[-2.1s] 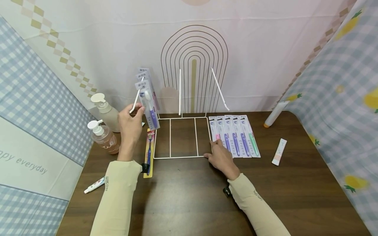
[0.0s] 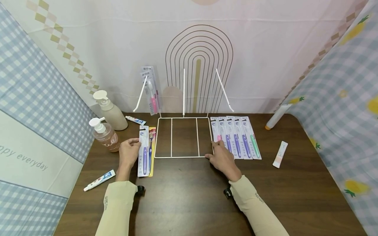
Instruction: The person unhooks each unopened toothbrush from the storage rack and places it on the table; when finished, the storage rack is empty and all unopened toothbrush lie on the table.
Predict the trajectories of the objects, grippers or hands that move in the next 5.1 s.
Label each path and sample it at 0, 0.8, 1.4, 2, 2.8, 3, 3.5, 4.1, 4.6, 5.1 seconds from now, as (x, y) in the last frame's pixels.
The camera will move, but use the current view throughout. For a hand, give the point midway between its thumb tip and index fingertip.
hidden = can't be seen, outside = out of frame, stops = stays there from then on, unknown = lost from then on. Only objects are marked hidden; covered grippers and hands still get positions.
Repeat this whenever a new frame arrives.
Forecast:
packaged pink toothbrush: (152, 93) (152, 93) (152, 93) (152, 93) (155, 95) (157, 98) (151, 128) (140, 148) (137, 152) (137, 153)
left hand: (142, 141) (143, 144) (143, 139) (148, 102) (154, 94) (156, 97) (149, 119) (138, 138) (136, 141) (136, 143)

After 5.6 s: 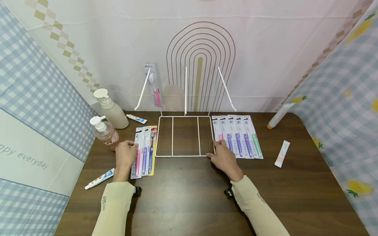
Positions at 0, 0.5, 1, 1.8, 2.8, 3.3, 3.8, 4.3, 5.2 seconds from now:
packaged pink toothbrush: (154, 87) (154, 87) (154, 87) (154, 87) (155, 89) (160, 91) (155, 129) (139, 147) (130, 154)
left hand: (137, 143) (137, 144) (139, 140) (150, 99) (154, 91) (158, 92) (153, 123) (136, 138) (128, 147)

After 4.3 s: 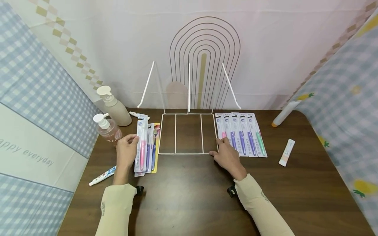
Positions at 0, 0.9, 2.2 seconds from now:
packaged pink toothbrush: (142, 144) (133, 152) (134, 152)
left hand: (139, 136) (131, 144) (134, 145)

